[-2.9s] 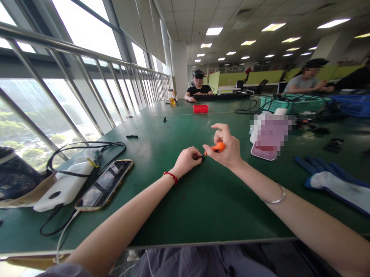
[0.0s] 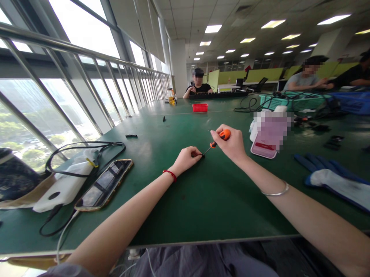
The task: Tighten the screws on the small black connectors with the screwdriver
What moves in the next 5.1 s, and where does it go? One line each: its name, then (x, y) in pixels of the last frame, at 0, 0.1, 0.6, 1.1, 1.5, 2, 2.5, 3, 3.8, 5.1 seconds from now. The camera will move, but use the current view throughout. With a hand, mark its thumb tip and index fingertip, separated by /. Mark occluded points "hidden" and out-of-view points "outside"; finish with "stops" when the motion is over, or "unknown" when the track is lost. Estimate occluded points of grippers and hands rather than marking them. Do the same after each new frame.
orange and black screwdriver: (217, 141) (217, 141) (218, 141) (217, 140) (216, 138) (214, 139) (213, 140) (214, 144) (209, 155) (210, 153)
right hand: (212, 134)/(218, 141) (213, 134)/(217, 140) (214, 136)/(218, 140) (214, 134)/(218, 140) (213, 136)/(217, 133) (213, 141)/(215, 131) (212, 143)/(216, 128) (210, 144)/(217, 125) (206, 156)/(204, 155) (205, 152)/(204, 152)

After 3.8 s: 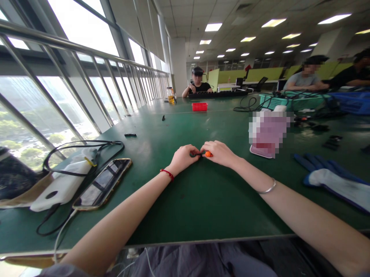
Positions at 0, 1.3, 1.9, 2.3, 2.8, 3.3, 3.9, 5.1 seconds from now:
orange and black screwdriver: (208, 154) (209, 153) (213, 151) (211, 152) (211, 152) (211, 152) (212, 153) (221, 136)
small black connector: (196, 154) (199, 155) (197, 157) (191, 151) (162, 149) (136, 148) (136, 148) (184, 151)
left hand: (198, 157)/(200, 155) (197, 153)/(198, 152) (200, 159)/(201, 159) (194, 154)/(195, 154) (145, 144)/(143, 142) (137, 144)/(132, 144) (138, 147)/(133, 147) (184, 153)/(184, 152)
right hand: (205, 155)/(202, 154) (204, 151)/(203, 151) (210, 150)/(209, 151) (210, 153)/(209, 153) (211, 154)/(209, 154) (211, 154)/(209, 154) (211, 154)/(209, 154) (215, 128)/(219, 134)

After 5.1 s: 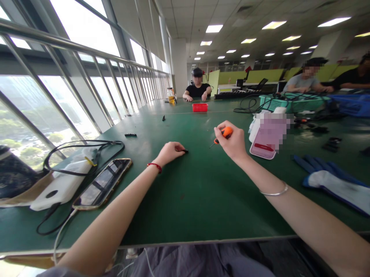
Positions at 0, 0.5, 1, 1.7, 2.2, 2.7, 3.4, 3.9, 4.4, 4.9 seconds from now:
orange and black screwdriver: (221, 137) (220, 136) (218, 139) (217, 138) (219, 138) (218, 138) (218, 137) (208, 133) stops
small black connector: (184, 152) (202, 159) (203, 160) (202, 159) (203, 159) (203, 160) (203, 159) (201, 159) (197, 157) (196, 157)
left hand: (184, 153)/(184, 152) (204, 162)/(204, 160) (206, 161)/(205, 161) (205, 161)/(204, 162) (205, 161)/(205, 161) (205, 161)/(205, 161) (205, 161)/(205, 161) (201, 161)/(202, 160) (198, 159)/(199, 158) (196, 160)/(196, 159)
right hand: (216, 129)/(219, 135) (215, 129)/(224, 129) (214, 131)/(220, 131) (214, 131)/(221, 131) (216, 130)/(223, 130) (216, 131)/(222, 131) (216, 129)/(221, 132) (203, 121)/(209, 127) (202, 123)/(208, 127) (206, 126)/(206, 125)

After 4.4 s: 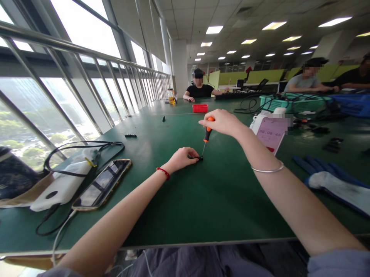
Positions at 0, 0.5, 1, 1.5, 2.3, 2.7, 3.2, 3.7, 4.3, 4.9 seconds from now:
orange and black screwdriver: (207, 135) (208, 135) (207, 135) (207, 136) (206, 136) (206, 136) (207, 136) (205, 136) (205, 135) (199, 138)
right hand: (201, 123)/(207, 128) (206, 127)/(205, 126) (202, 128)/(205, 127) (201, 126)/(206, 130) (202, 128)/(203, 127) (201, 127)/(203, 127) (201, 124)/(206, 130) (201, 129)/(202, 126) (200, 130)/(201, 128) (194, 130)/(198, 133)

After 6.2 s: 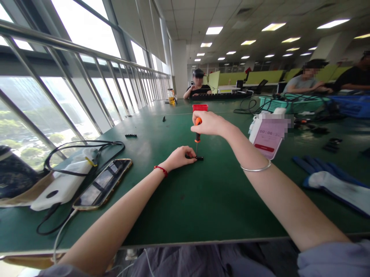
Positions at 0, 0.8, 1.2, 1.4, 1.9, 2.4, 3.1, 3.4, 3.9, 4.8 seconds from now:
right hand: (193, 130)/(195, 127) (192, 126)/(198, 129) (192, 126)/(199, 130) (194, 129)/(197, 128) (193, 127)/(200, 133) (196, 132)/(196, 129) (194, 128)/(197, 129) (194, 127)/(200, 130) (194, 129)/(197, 129) (193, 129)/(197, 130)

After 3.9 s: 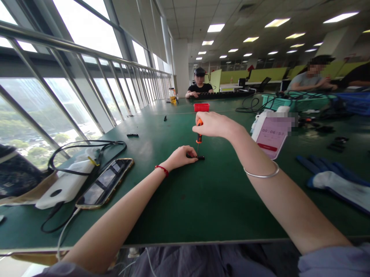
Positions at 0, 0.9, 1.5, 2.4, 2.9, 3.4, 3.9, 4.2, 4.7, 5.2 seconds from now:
orange and black screwdriver: (199, 137) (199, 137) (198, 137) (201, 137) (216, 141) stops
right hand: (195, 129)/(198, 128) (193, 128)/(197, 129) (187, 127)/(198, 130) (198, 131)/(201, 129) (216, 135)/(219, 135) (217, 135)/(220, 136) (216, 133)/(220, 137) (217, 140)/(218, 135) (218, 137)/(221, 135) (218, 137)/(221, 135)

